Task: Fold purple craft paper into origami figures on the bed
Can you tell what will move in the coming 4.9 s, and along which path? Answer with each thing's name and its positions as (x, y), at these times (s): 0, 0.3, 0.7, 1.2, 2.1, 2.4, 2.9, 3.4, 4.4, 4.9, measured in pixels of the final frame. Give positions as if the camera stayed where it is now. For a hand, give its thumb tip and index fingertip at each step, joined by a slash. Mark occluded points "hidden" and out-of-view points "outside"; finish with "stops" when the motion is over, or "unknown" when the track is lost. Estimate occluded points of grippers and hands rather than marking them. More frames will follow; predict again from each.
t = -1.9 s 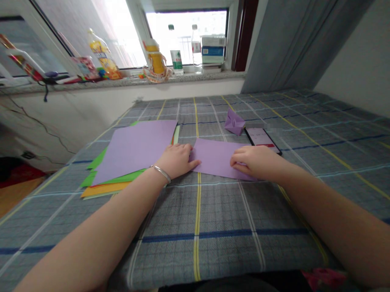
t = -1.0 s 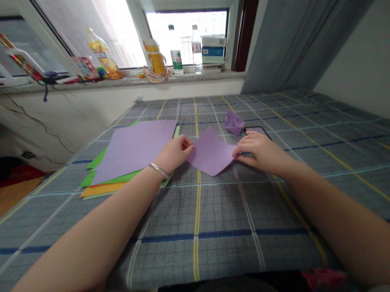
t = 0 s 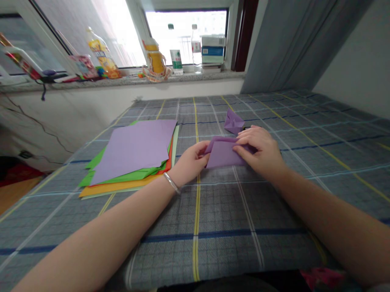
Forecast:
left hand: (215, 155)/(220, 150) (213, 160)/(223, 159) (218, 152)/(218, 157) (215, 151)/(209, 166) (217, 152)/(218, 156) (207, 145)/(213, 138) (198, 139)/(200, 135) (199, 139)/(200, 136) (200, 143)/(198, 136) (200, 143)/(199, 140)
right hand: (234, 146)/(235, 149) (239, 141)/(239, 142) (231, 148)/(231, 148) (230, 149)/(231, 147) (228, 151)/(226, 147) (229, 149)/(228, 143) (234, 143)/(232, 136) stops

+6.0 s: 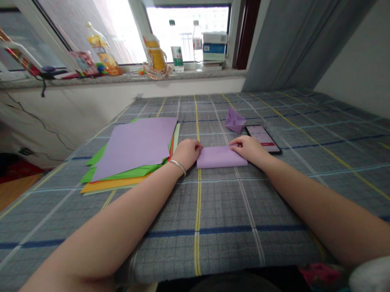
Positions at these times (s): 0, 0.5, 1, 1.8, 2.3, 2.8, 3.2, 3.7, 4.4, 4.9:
left hand: (199, 147)/(202, 149) (202, 148)/(211, 147) (208, 152)/(217, 152) (217, 154)/(213, 151) (216, 168)/(217, 148) (212, 172)/(217, 150) (208, 174)/(216, 152) (204, 173)/(213, 154) (204, 174)/(214, 154) (204, 166)/(213, 153)
right hand: (232, 148)/(229, 146) (231, 147)/(225, 145) (224, 152)/(220, 150) (217, 162)/(222, 151) (218, 167)/(221, 150) (222, 171)/(220, 149) (226, 171)/(221, 149) (233, 170)/(227, 149) (241, 171)/(235, 151) (220, 171)/(218, 168)

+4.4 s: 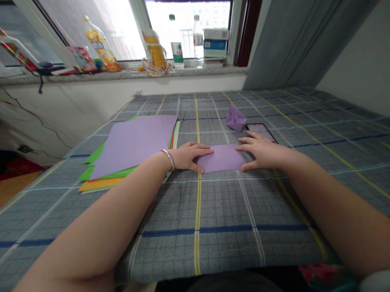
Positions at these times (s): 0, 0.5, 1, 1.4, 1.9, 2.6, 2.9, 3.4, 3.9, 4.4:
purple paper sheet: (222, 158) (216, 156) (221, 143) (222, 146) (224, 145) (224, 147) (224, 147) (224, 147) (224, 145) (223, 138)
left hand: (204, 172)/(214, 152) (204, 165)/(214, 152) (217, 145)/(213, 140) (219, 143)/(214, 143) (223, 144)/(221, 146) (227, 148)/(225, 148) (225, 149)/(225, 149) (223, 148)/(223, 150) (223, 147)/(223, 145) (203, 137)/(212, 132)
right hand: (242, 170)/(236, 149) (221, 169)/(219, 166) (236, 145)/(234, 146) (228, 148)/(230, 149) (229, 146)/(226, 147) (228, 149)/(227, 154) (228, 149)/(229, 154) (227, 150)/(227, 153) (230, 147)/(229, 149) (233, 146)/(232, 148)

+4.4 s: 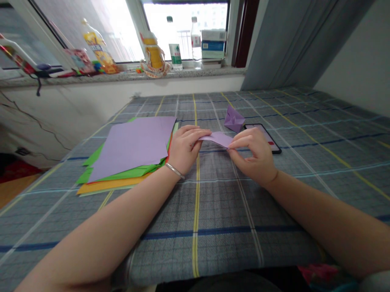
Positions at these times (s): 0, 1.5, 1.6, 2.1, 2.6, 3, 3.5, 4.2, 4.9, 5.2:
purple paper sheet: (221, 140) (220, 136) (220, 136) (218, 137) (218, 140) (222, 146) (214, 147) (225, 154) (221, 146) (221, 146)
left hand: (201, 138)/(210, 133) (225, 147)/(222, 149) (224, 147)/(222, 149) (220, 149)/(224, 151) (220, 149)/(223, 151) (221, 151)/(224, 144) (199, 134)/(204, 132) (211, 140)/(206, 128) (204, 136)/(207, 133) (203, 137)/(203, 126)
right hand: (230, 147)/(230, 149) (228, 148)/(227, 150) (227, 148)/(226, 150) (228, 152)/(226, 154) (228, 152)/(228, 154) (229, 152)/(229, 156) (217, 165)/(215, 167) (237, 135)/(236, 133) (236, 134)/(236, 130) (236, 135)/(235, 129)

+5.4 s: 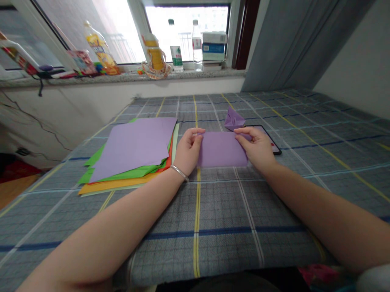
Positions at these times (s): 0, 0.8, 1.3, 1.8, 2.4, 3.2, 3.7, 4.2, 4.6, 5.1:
purple paper sheet: (221, 149) (233, 135) (232, 138) (231, 142) (221, 157) (219, 160) (219, 160) stops
left hand: (203, 136)/(205, 132) (213, 145)/(208, 146) (211, 150)/(205, 153) (211, 148)/(210, 144) (202, 146)/(204, 145) (210, 151)/(214, 151) (218, 167)/(216, 149) (212, 173)/(217, 151) (203, 175)/(211, 151) (196, 175)/(209, 152)
right hand: (236, 136)/(234, 132) (253, 123)/(251, 120) (250, 124)/(250, 121) (243, 130)/(243, 127) (230, 144)/(226, 143) (220, 155)/(215, 153) (217, 171)/(215, 151) (225, 171)/(223, 150) (236, 170)/(233, 151) (243, 170)/(239, 155)

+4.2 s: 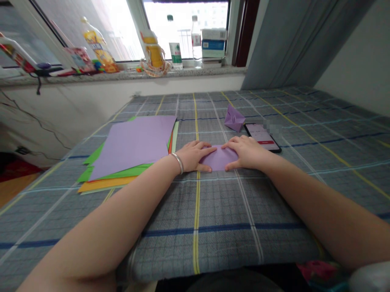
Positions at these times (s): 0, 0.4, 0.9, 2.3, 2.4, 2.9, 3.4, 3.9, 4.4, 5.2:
purple paper sheet: (219, 158) (220, 158) (221, 157) (221, 150) (220, 150) (221, 148) (221, 145) (219, 144) stops
left hand: (211, 171)/(216, 149) (202, 173)/(210, 149) (196, 173)/(208, 150) (219, 162)/(217, 160) (220, 161)/(217, 161) (211, 154)/(210, 154) (210, 149)/(211, 149) (220, 150)/(216, 151) (210, 145)/(208, 147) (207, 144)/(203, 146)
right hand: (225, 169)/(222, 148) (236, 168)/(232, 149) (243, 168)/(239, 153) (224, 160)/(225, 161) (224, 160)/(225, 160) (234, 153)/(233, 153) (227, 152)/(228, 145) (222, 153)/(215, 148) (235, 143)/(227, 138) (236, 143)/(229, 138)

